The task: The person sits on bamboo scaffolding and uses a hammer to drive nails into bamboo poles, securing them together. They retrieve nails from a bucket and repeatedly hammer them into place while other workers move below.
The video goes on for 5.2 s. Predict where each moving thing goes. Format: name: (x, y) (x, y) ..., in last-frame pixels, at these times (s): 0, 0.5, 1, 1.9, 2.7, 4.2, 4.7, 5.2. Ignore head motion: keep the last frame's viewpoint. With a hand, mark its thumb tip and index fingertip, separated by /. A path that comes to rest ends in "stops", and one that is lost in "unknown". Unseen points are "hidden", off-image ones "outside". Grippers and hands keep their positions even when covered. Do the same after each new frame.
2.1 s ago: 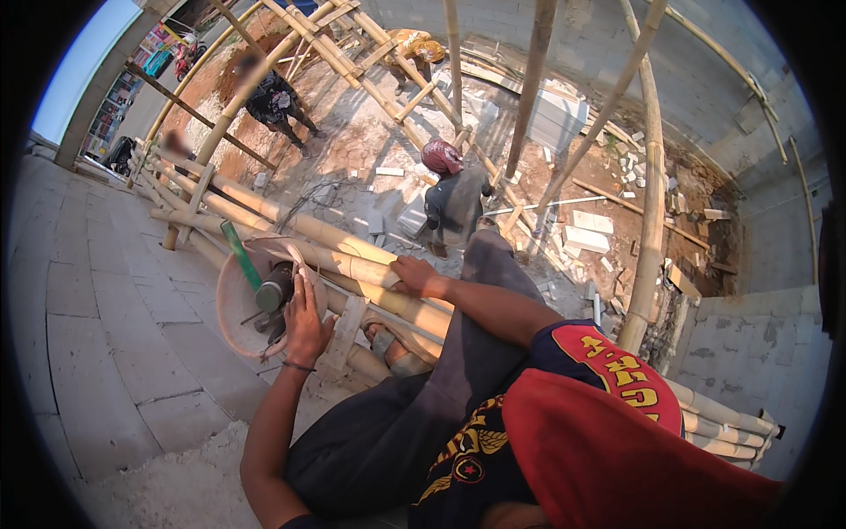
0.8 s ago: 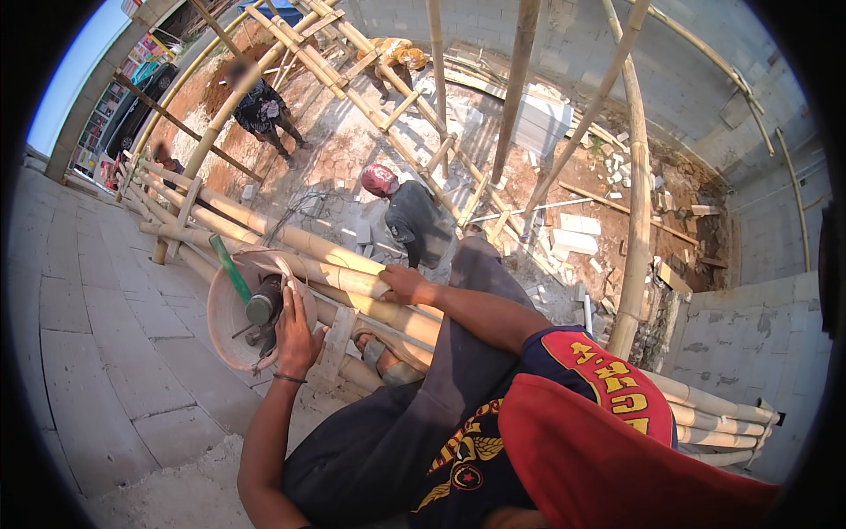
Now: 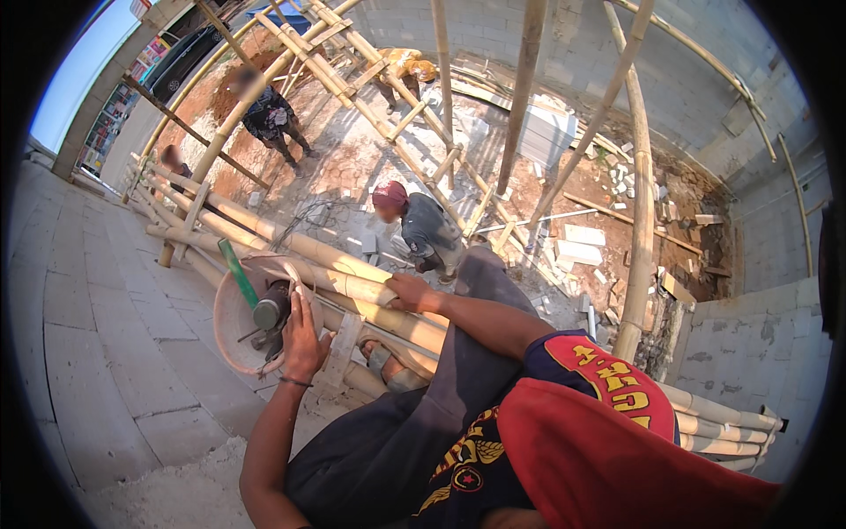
green-handled claw hammer: (241, 278) (241, 278) (241, 278) (238, 273) (224, 280) (435, 255) (434, 257) (419, 260)
left hand: (330, 336)/(301, 295) (330, 336)/(301, 295) (331, 336)/(301, 295) (285, 298)/(266, 284) (243, 294)/(232, 293) (354, 354)/(359, 340) (345, 355)/(344, 338) (347, 360)/(344, 343)
right hand: (391, 308)/(390, 288) (391, 307)/(389, 287) (391, 308)/(389, 287) (392, 309)/(391, 286) (388, 308)/(390, 285) (426, 254)/(433, 255) (426, 260)/(433, 261) (422, 272)/(426, 272)

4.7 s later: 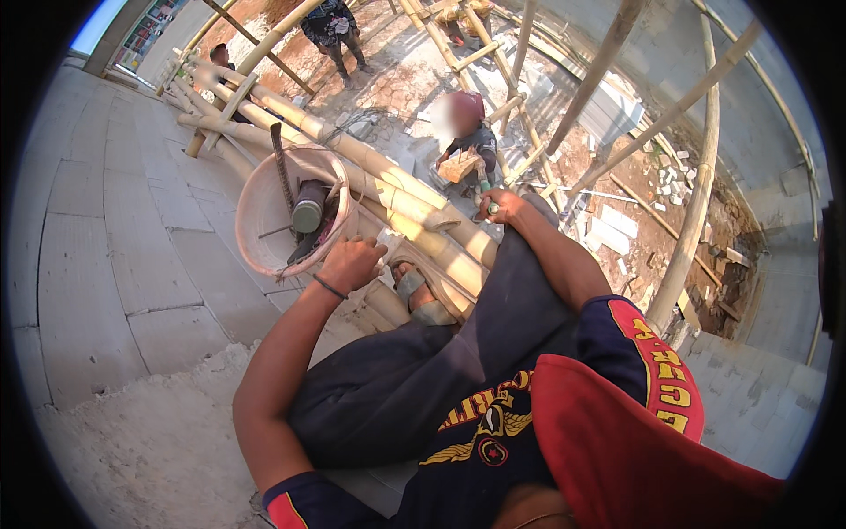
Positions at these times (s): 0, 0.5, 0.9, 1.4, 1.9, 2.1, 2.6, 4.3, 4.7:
green-handled claw hammer: (486, 193) (470, 192) (478, 198) (482, 199) (482, 160) (485, 138) (470, 143) (298, 206) (272, 213)
left hand: (375, 272)/(378, 253) (376, 278)/(376, 259) (379, 282)/(383, 262) (380, 287)/(384, 267) (378, 287)/(382, 269) (377, 290)/(381, 273) (376, 289)/(381, 269) (270, 236)/(262, 238) (269, 236)/(267, 236)
right hand: (477, 195)/(484, 197) (469, 206)/(473, 207) (475, 211)/(479, 212) (475, 211)/(479, 210) (479, 183)/(483, 186) (480, 179)/(489, 175) (481, 184)/(491, 173) (335, 233)/(343, 221) (321, 161)/(326, 174)

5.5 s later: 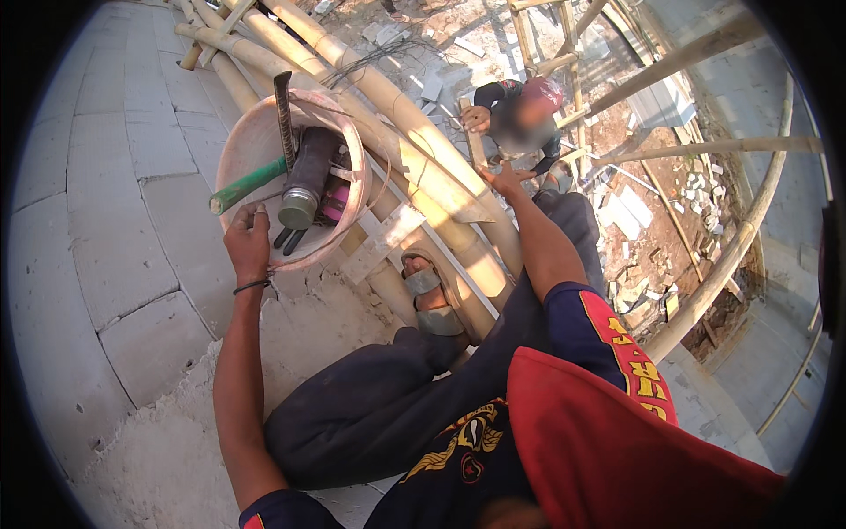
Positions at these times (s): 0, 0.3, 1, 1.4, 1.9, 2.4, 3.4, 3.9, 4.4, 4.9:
dark bottle with green cap: (308, 177) (308, 177) (308, 177) (308, 177) (308, 177) (308, 177) (312, 166) (385, 216) (543, 166) (537, 176)
short wooden plank: (475, 143) (477, 156) (471, 107) (297, 27) (224, 88) hidden hidden hidden hidden hidden
left hand: (260, 210)/(262, 205) (265, 207)/(265, 205) (276, 203)/(275, 202) (279, 203)/(278, 207) (281, 209)/(279, 213) (283, 208)/(280, 211) (328, 185)/(297, 167) (383, 251)/(307, 163) (356, 256)/(375, 211) (347, 231)/(341, 185)
right hand: (477, 171)/(507, 162) (477, 181)/(497, 175) (542, 120)/(542, 120) (369, 31)/(375, 31) (263, 70)/(266, 86) (275, 94)/(289, 87) (565, 239)/(587, 224) (531, 239)/(517, 190) (541, 142)/(527, 148) (531, 157)/(527, 166)

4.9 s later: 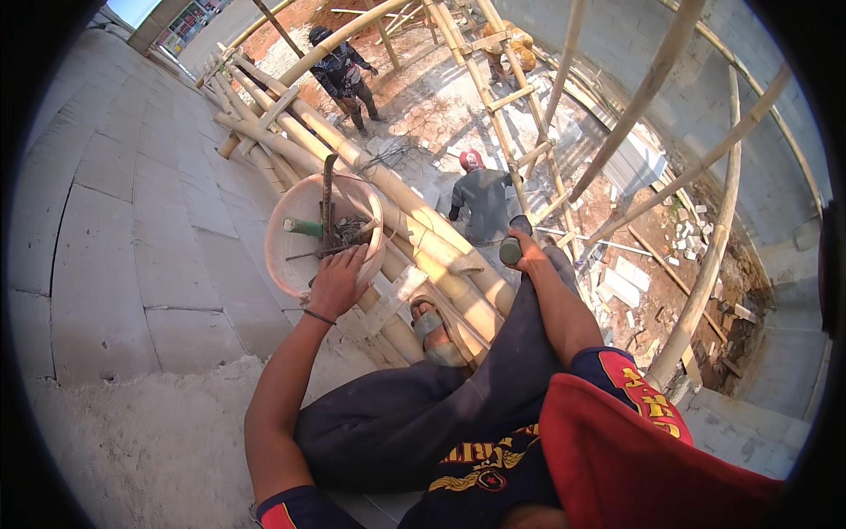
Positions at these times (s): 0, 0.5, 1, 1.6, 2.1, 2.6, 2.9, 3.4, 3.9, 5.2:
dark bottle with green cap: (516, 239) (507, 248) (502, 243) stops
right hand: (509, 226)/(508, 235) (497, 239)/(506, 245) (490, 238)/(494, 243) (487, 238)/(488, 248) stops

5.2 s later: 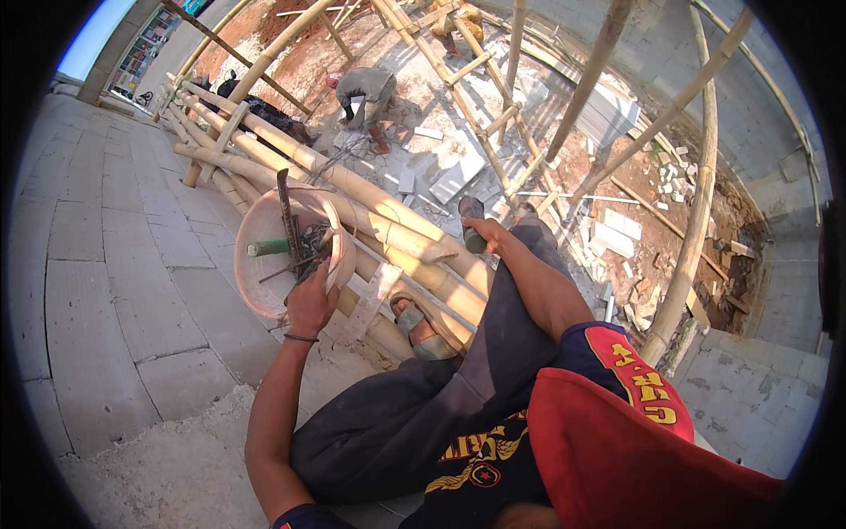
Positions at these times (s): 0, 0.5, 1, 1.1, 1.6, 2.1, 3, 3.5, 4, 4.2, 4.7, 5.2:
right hand: (460, 220)/(463, 229) (461, 220)/(465, 228) (467, 223)/(473, 223) (468, 223)/(475, 216) (465, 212)/(468, 207) (464, 211)/(475, 204) stops

